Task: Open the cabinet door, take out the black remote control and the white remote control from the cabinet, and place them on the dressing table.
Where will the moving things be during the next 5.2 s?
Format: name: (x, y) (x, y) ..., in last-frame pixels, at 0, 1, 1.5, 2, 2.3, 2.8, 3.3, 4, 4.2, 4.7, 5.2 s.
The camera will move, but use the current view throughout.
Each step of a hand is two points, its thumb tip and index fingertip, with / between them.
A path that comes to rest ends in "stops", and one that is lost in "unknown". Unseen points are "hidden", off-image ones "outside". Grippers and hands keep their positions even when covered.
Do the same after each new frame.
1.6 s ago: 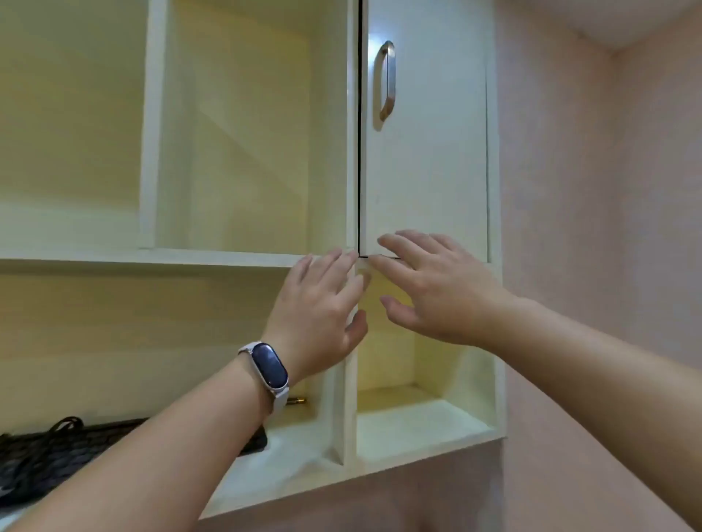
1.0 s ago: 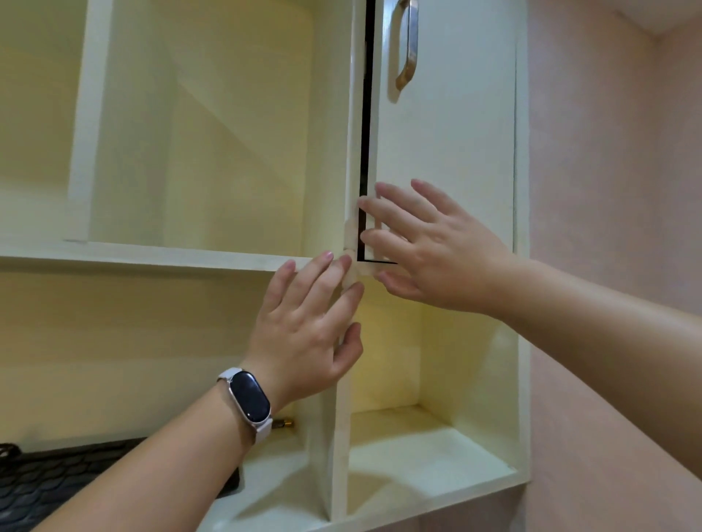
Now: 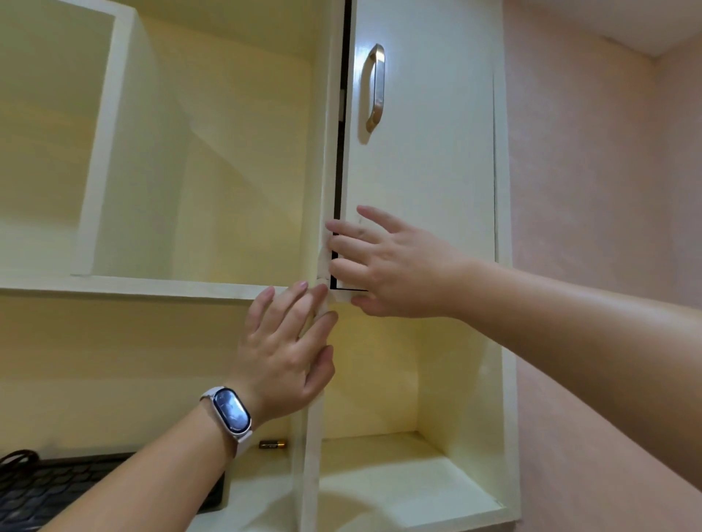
cabinet door with metal handle: (422, 137) (511, 135) (596, 146) (643, 167) stops
black remote with colored buttons: hidden (391, 255) (391, 255) (391, 255) (391, 255) (396, 258) (401, 252) (405, 263) (407, 272) (438, 263) (456, 363)
white rectangular power bank: hidden (442, 283) (442, 283) (442, 283) (442, 283) (423, 279) (431, 266) (467, 279) (482, 286) (493, 315) (516, 411)
left hand: (326, 340)/(328, 312) (379, 350)/(391, 300) (414, 355)/(413, 307) (401, 349)/(406, 304) (398, 300)/(403, 276) (395, 251)/(387, 253) (403, 250)/(392, 245) (393, 266)/(400, 252) (397, 275)/(389, 268) (416, 286)/(406, 277) (445, 396)/(438, 398)
right hand: (360, 290)/(350, 263) (480, 264)/(478, 257) (673, 275)/(662, 255) (601, 306)/(610, 300) (483, 302)/(483, 290) (422, 279)/(426, 271) (427, 264)/(440, 259) (494, 314)/(498, 302) (491, 324)/(500, 307) (494, 336)/(508, 330) (512, 427)/(520, 413)

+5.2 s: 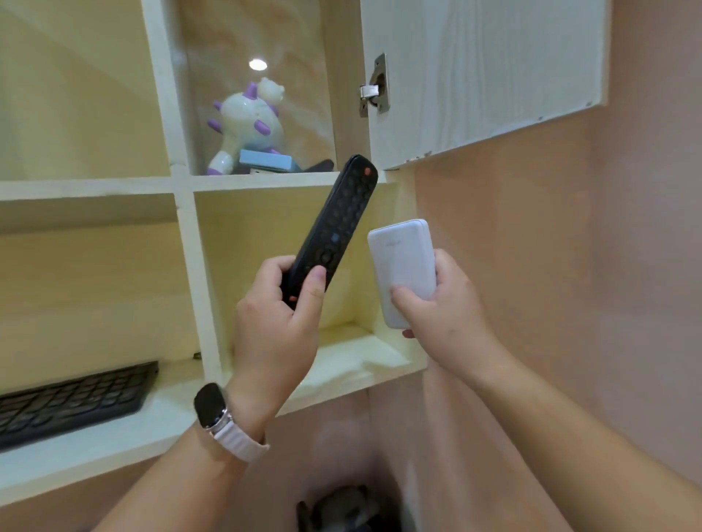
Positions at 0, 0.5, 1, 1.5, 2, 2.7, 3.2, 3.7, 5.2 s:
black remote with colored buttons: (330, 233) (354, 375) outside hidden hidden hidden hidden hidden hidden
white rectangular power bank: (403, 273) (430, 410) outside hidden hidden hidden hidden hidden hidden
left hand: (318, 266)/(314, 270) (329, 398)/(339, 404) outside unknown
right hand: (397, 288)/(404, 274) (414, 421)/(419, 398) outside unknown

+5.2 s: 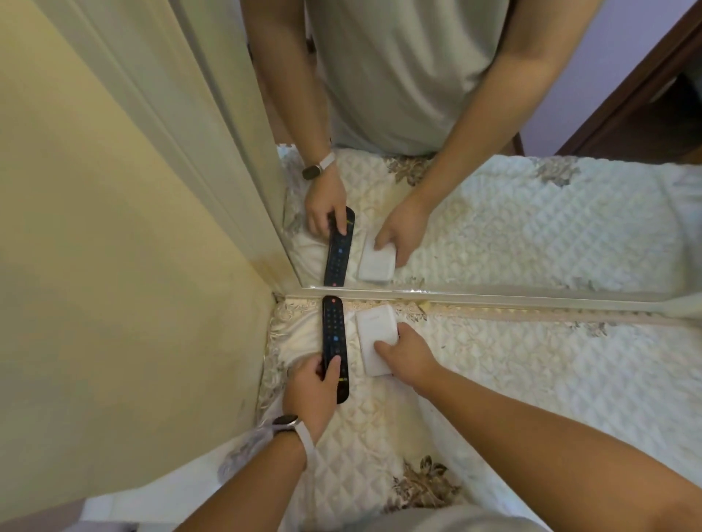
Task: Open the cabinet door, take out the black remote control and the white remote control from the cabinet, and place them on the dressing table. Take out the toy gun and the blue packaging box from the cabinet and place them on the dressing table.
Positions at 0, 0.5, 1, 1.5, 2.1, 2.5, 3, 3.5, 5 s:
black remote with colored buttons: (335, 347) (323, 336) (310, 326) (310, 326) (310, 326) hidden hidden hidden hidden
left hand: (334, 355)/(333, 370) (339, 379)/(322, 359) (395, 465)/(366, 423) outside unknown
right hand: (378, 341)/(386, 332) (410, 357)/(416, 347) (452, 420)/(430, 379) outside unknown

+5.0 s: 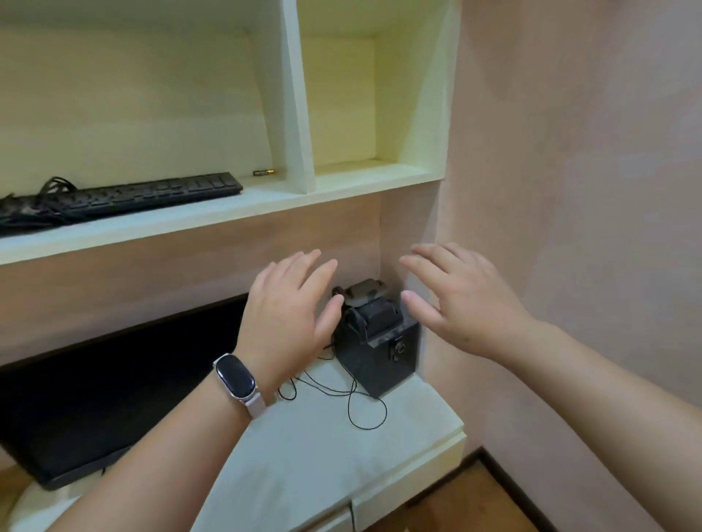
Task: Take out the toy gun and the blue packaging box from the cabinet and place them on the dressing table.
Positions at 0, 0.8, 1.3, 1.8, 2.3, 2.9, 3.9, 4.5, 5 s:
white and purple toy gun: hidden outside outside outside outside outside (403, 51) (534, 315) outside
light blue packaging box: hidden outside outside outside outside outside (481, 157) (648, 467) hidden
left hand: (331, 298)/(325, 267) (375, 68)/(358, 41) outside outside outside outside (412, 73)/(368, 40) (522, 326)/(510, 295) outside
right hand: (408, 293)/(408, 264) (413, 62)/(403, 40) outside outside outside outside (526, 99)/(519, 101) (679, 412)/(677, 412) unknown

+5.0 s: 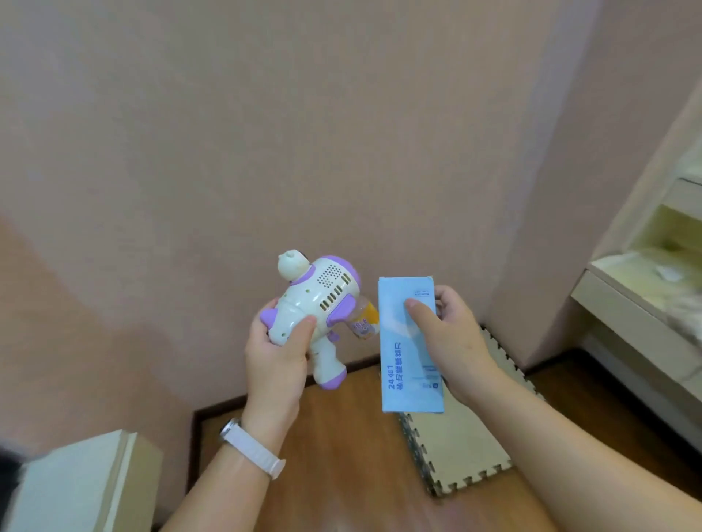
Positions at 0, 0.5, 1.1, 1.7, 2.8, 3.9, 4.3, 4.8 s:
white and purple toy gun: (318, 307) (591, 312) outside outside outside outside outside outside
light blue packaging box: (410, 344) outside outside outside outside outside outside outside
left hand: (312, 320)/(294, 300) (624, 322)/(600, 299) outside outside outside outside outside outside
right hand: (411, 299)/(413, 302) outside outside outside outside outside outside outside

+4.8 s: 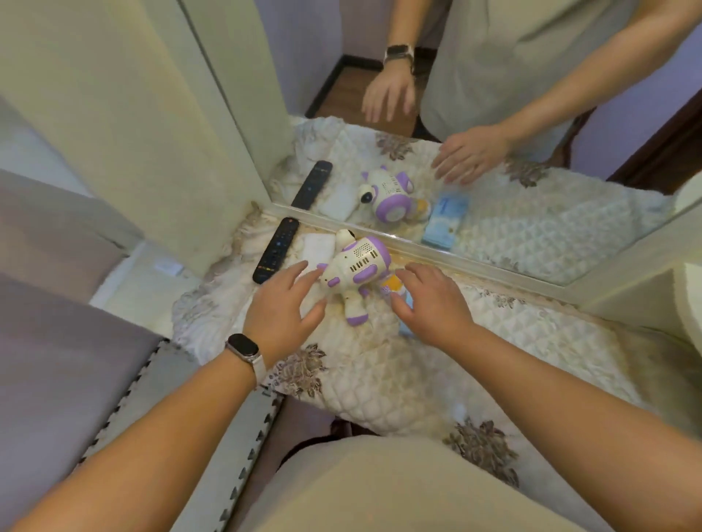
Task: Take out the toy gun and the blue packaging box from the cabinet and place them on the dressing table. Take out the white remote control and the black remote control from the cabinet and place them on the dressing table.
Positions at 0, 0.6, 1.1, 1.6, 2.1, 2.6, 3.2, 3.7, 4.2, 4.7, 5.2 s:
left hand: (324, 300)/(316, 276) (176, 439)/(158, 404) outside unknown
right hand: (396, 297)/(400, 283) (246, 385)/(244, 348) outside unknown

